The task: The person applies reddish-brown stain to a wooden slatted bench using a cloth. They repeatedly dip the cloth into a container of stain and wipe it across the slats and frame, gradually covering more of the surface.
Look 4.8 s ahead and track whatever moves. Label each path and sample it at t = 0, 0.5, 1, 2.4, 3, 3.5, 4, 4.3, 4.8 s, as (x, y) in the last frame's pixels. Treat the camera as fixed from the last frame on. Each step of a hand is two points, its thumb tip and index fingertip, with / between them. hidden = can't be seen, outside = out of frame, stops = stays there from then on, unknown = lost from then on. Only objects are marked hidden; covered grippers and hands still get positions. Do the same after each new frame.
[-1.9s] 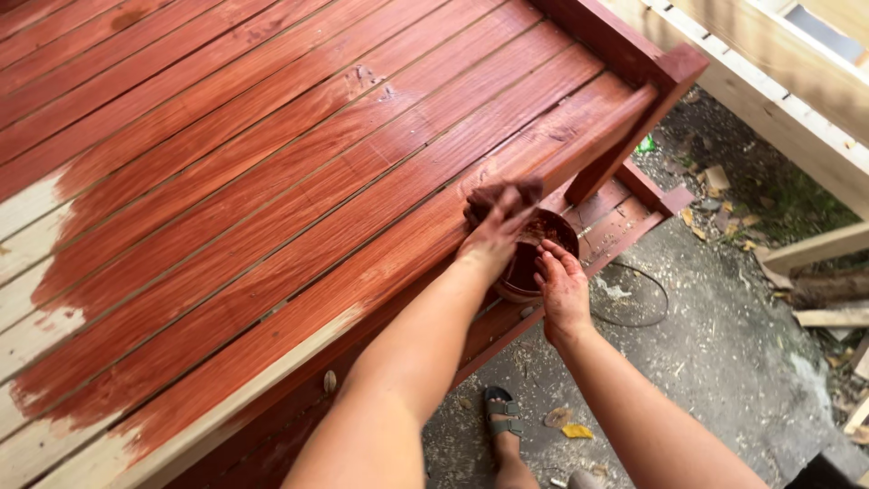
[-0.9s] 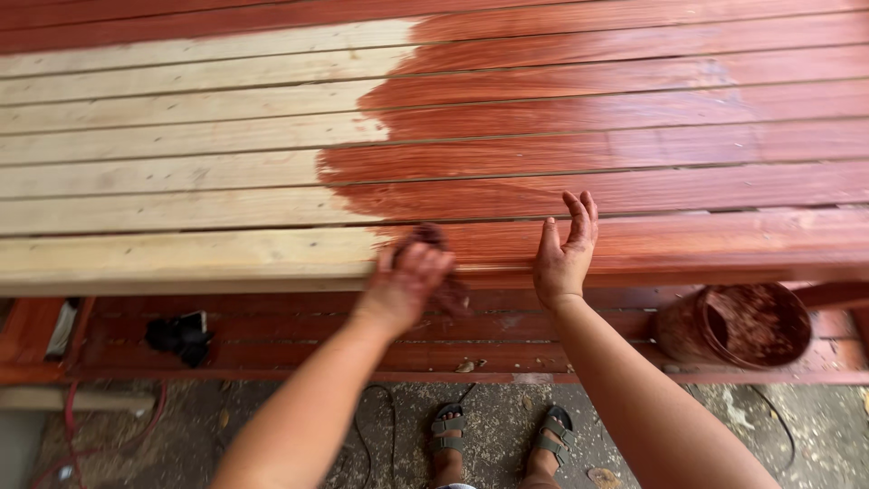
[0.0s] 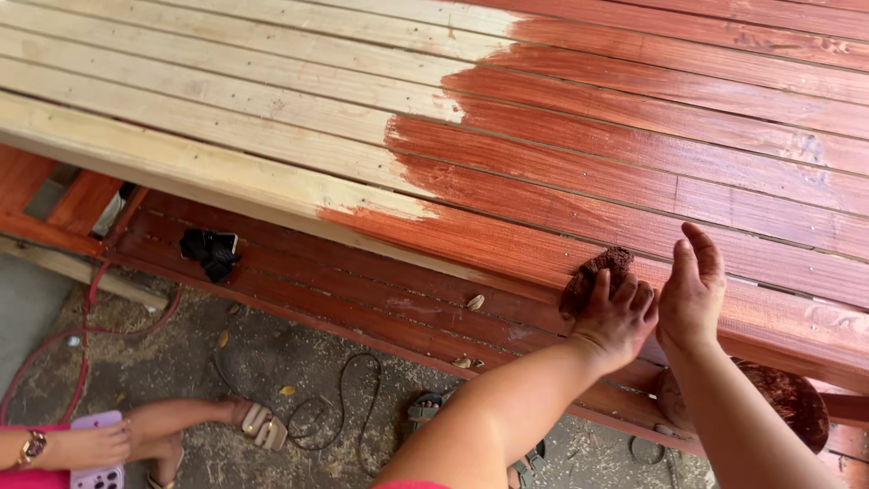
stain-soaked reddish-brown cloth: (597, 281) (461, 238) (242, 184) (327, 203) (384, 253) (357, 248) (377, 260) (436, 276) (435, 290)
left hand: (645, 332)/(654, 290) (498, 264)/(490, 252) (259, 165)/(229, 132) (285, 195)/(285, 196) (400, 222)/(353, 232) (357, 210)/(335, 226) (355, 244)/(352, 255) (410, 261)/(409, 269) (450, 232)/(415, 257)
right hand: (684, 245)/(685, 228) (578, 222)/(574, 209) (497, 195)/(503, 164) (478, 181)/(477, 158) (476, 177)/(476, 151) (479, 174)/(481, 152) (473, 173)/(474, 152) (473, 173)/(479, 153) (480, 177)/(485, 164)

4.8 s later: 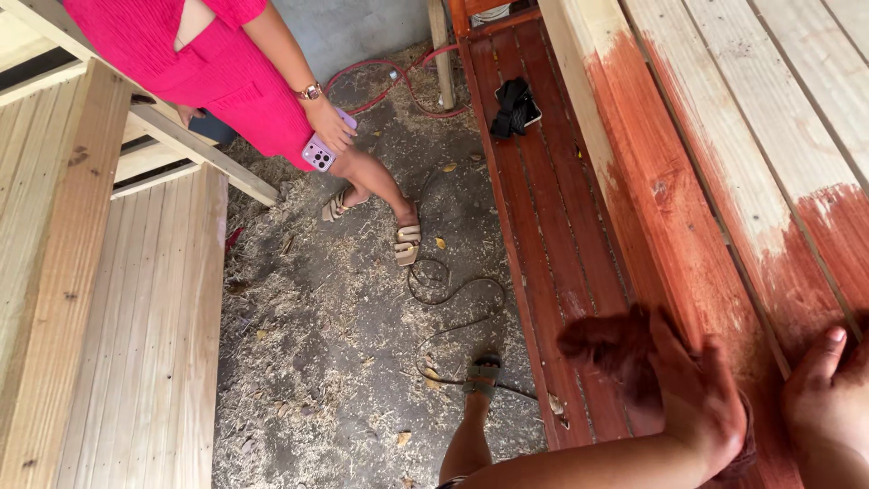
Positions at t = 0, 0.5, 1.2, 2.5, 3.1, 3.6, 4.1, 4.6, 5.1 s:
stain-soaked reddish-brown cloth: (627, 360) (631, 273) (599, 157) (617, 249) (585, 96) outside outside (591, 117) (685, 373)
left hand: (721, 348)/(650, 314) (687, 244)/(641, 229) (654, 157)/(597, 105) (645, 215)/(602, 195) (607, 142)/(620, 59) outside outside (667, 190)/(652, 185) outside
right hand: (830, 339)/(857, 332) (812, 331)/(819, 318) (719, 210)/(726, 186) (692, 218)/(716, 183) (694, 216)/(710, 187) (676, 145)/(707, 119) (690, 138)/(715, 117) (764, 219)/(781, 208) outside

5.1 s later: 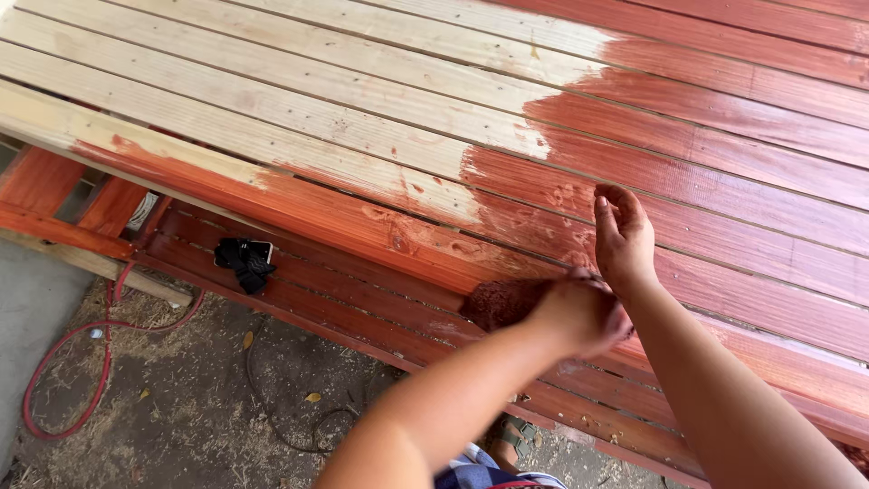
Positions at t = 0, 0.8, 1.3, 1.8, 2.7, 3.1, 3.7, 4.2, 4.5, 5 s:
stain-soaked reddish-brown cloth: (530, 306) (318, 106) (503, 135) (430, 114) (580, 112) (345, 59) (576, 103) (366, 30) (525, 66) (475, 43)
left hand: (630, 329)/(618, 317) (342, 117)/(286, 78) (538, 146)/(519, 121) (453, 135)/(439, 113) (593, 133)/(608, 103) (389, 48)/(378, 31) (595, 122)/(604, 82) (398, 14)/(399, 15) (545, 77)/(550, 38) (494, 53)/(506, 26)
right hand: (599, 203)/(599, 191) (579, 209)/(586, 197) (619, 197)/(626, 183) (591, 143)/(617, 121) (589, 148)/(613, 130) (567, 147)/(602, 126) (574, 151)/(615, 131) (573, 148)/(615, 127) (576, 154)/(614, 134) (581, 158)/(616, 134)

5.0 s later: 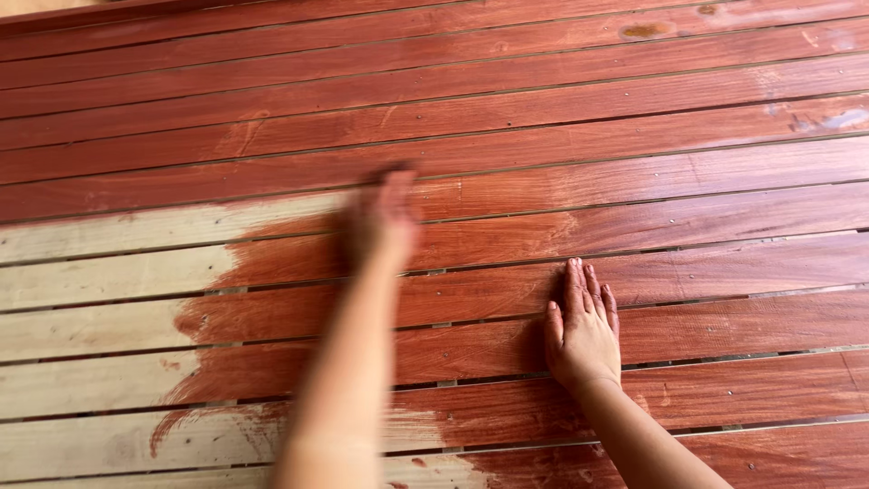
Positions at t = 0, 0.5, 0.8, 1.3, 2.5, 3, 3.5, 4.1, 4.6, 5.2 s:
stain-soaked reddish-brown cloth: (377, 206) (428, 204) (544, 183) (262, 220) (368, 274) (324, 299) (412, 309) (239, 345) (451, 330) (239, 421)
left hand: (402, 208)/(403, 178) (456, 214)/(441, 168) (566, 211)/(559, 162) (266, 198)/(262, 207) (390, 269)/(377, 236) (352, 304)/(354, 273) (429, 310)/(425, 275) (261, 336)/(257, 309) (479, 340)/(480, 297) (283, 394)/(263, 366)
right hand: (553, 304)/(576, 261) (550, 305)/(574, 262) (555, 305)/(577, 262) (553, 301)/(576, 257) (555, 296)/(575, 253) (552, 295)/(571, 253) (551, 294)/(569, 252) (555, 286)/(571, 250) (614, 285)/(615, 261) (597, 308)/(602, 277)

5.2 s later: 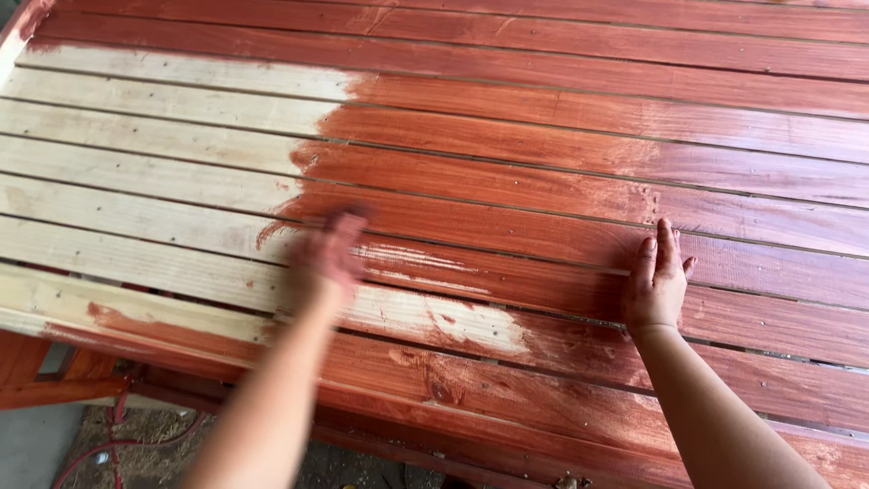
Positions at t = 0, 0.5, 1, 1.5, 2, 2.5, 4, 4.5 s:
stain-soaked reddish-brown cloth: (326, 244) (472, 268) (531, 270) (266, 252) (274, 271) (608, 343) (374, 340) (658, 388)
left hand: (366, 232)/(350, 210) (514, 279)/(500, 239) (562, 299)/(571, 275) (285, 234)/(269, 208) (289, 244)/(275, 250) (668, 324)/(667, 316) (427, 375)/(441, 367) (747, 442)/(754, 424)
right hand: (651, 242)/(663, 220) (667, 249)/(672, 224) (695, 245)/(694, 220) (635, 251)/(640, 222) (637, 282)/(645, 255) (728, 297)/(727, 269) (658, 303)/(662, 273) (752, 316)/(753, 290)

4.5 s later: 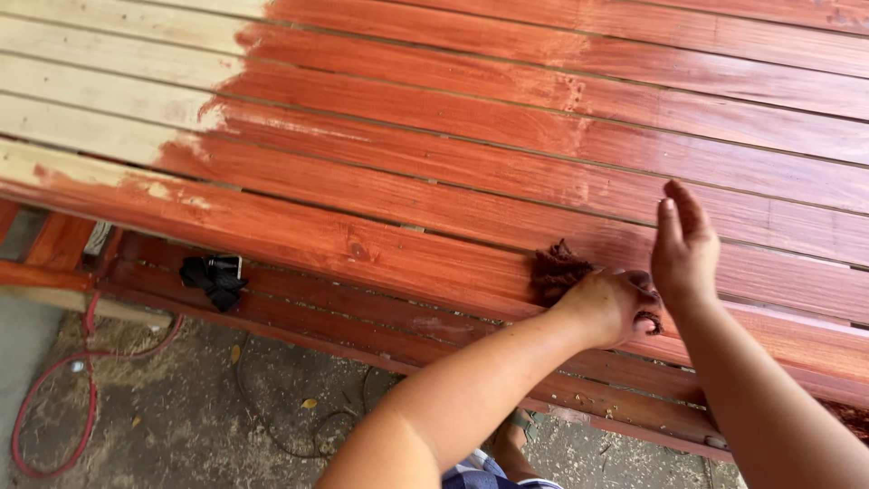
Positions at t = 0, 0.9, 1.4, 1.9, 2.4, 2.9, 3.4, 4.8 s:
stain-soaked reddish-brown cloth: (577, 283) (348, 236) (350, 228) (349, 216) (304, 181) (253, 154) (267, 148) (797, 323)
small bucket of stain: (842, 424) (842, 424) (842, 424) (842, 424) (842, 424) (842, 424) (842, 424) (801, 436)
left hand: (647, 325)/(656, 311) (384, 272)/(403, 256) (389, 273)/(409, 261) (389, 228)/(409, 214) (346, 150)/(346, 171) (279, 109)/(287, 127) (297, 146)/(281, 127) (789, 368)/(827, 365)
right hand: (660, 206)/(667, 186) (480, 157)/(492, 137) (512, 146)/(524, 126) (488, 146)/(506, 124) (485, 151)/(496, 130) (481, 155)/(489, 134) (539, 163)/(563, 139) (784, 463)/(735, 407)

